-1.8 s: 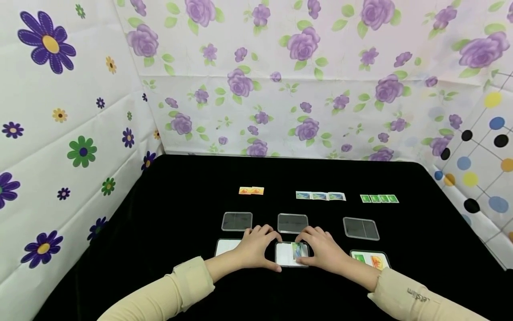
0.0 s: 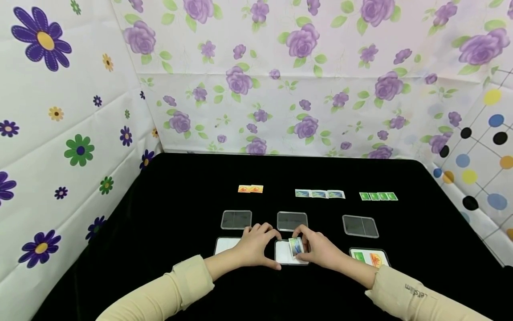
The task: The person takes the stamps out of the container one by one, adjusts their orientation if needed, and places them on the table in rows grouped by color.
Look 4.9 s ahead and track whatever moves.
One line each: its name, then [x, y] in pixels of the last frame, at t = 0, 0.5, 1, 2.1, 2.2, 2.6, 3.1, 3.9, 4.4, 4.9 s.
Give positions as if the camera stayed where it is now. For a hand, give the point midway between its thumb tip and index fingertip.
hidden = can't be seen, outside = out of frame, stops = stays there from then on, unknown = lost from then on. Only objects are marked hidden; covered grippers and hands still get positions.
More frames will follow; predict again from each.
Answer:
blue landscape stamp: [296, 246] [295, 245] [297, 240] [300, 220] [300, 219] [299, 213] [299, 207] [291, 196] [289, 195] [286, 193]
right hand: [291, 245] [292, 240] [294, 234] [300, 218] [300, 216] [298, 209] [297, 201] [290, 192] [286, 191] [284, 188]

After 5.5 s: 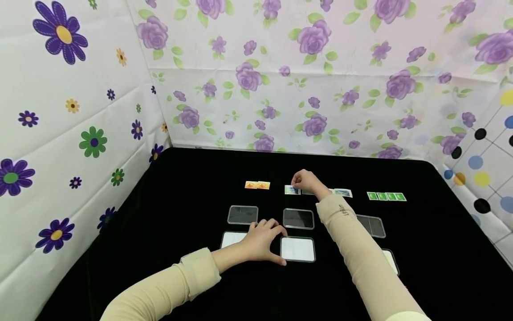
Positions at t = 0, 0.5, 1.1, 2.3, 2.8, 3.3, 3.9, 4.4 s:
left hand: [283, 247] [284, 247] [284, 247] [284, 247] [284, 246] [289, 245] [307, 242] [321, 243]
right hand: [288, 185] [292, 185] [291, 185] [292, 185] [295, 184] [299, 184] [310, 187] [319, 189]

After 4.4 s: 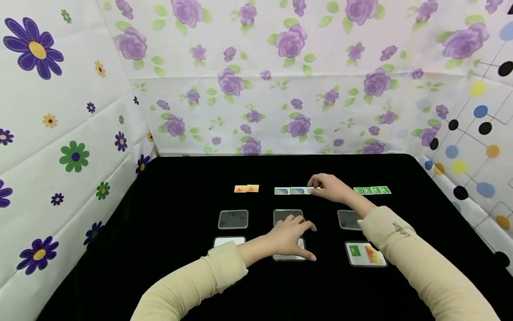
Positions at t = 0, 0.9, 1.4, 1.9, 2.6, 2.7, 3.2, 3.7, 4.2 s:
left hand: [310, 241] [338, 244] [342, 244] [342, 248] [344, 253] stops
right hand: [306, 188] [326, 195] [343, 205] [350, 223] [348, 245] [348, 246] stops

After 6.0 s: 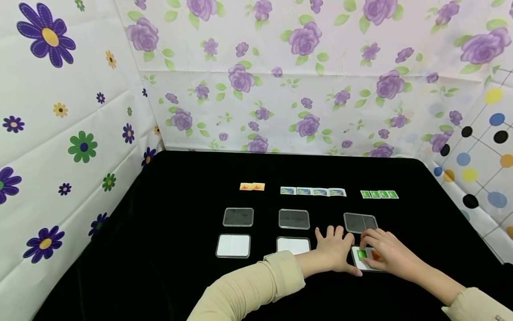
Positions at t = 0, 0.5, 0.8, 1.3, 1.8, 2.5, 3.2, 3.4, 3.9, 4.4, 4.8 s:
small green stamp: [362, 254] [362, 254] [362, 254] [363, 256] [362, 255] [365, 244] [366, 228] [366, 223] [364, 214] [361, 207] [362, 197]
right hand: [356, 254] [357, 252] [357, 251] [357, 251] [357, 249] [361, 239] [361, 223] [362, 218] [360, 208] [357, 202] [359, 194]

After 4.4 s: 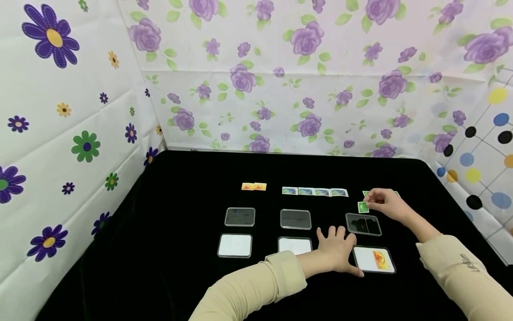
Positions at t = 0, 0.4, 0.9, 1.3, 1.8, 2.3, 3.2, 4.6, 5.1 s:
small green stamp: [363, 207] [364, 197] [363, 194] stops
right hand: [359, 202] [361, 194] [360, 191] [358, 190] [356, 190] [355, 190] [357, 190] [362, 191] [362, 191]

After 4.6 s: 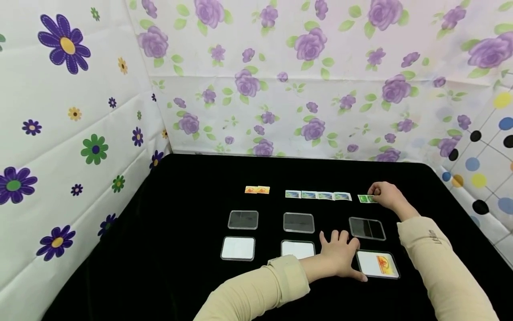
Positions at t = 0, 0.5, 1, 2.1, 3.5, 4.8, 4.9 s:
right hand: [365, 195] [365, 195] [368, 199] [380, 217] [378, 254] [376, 263] [376, 263]

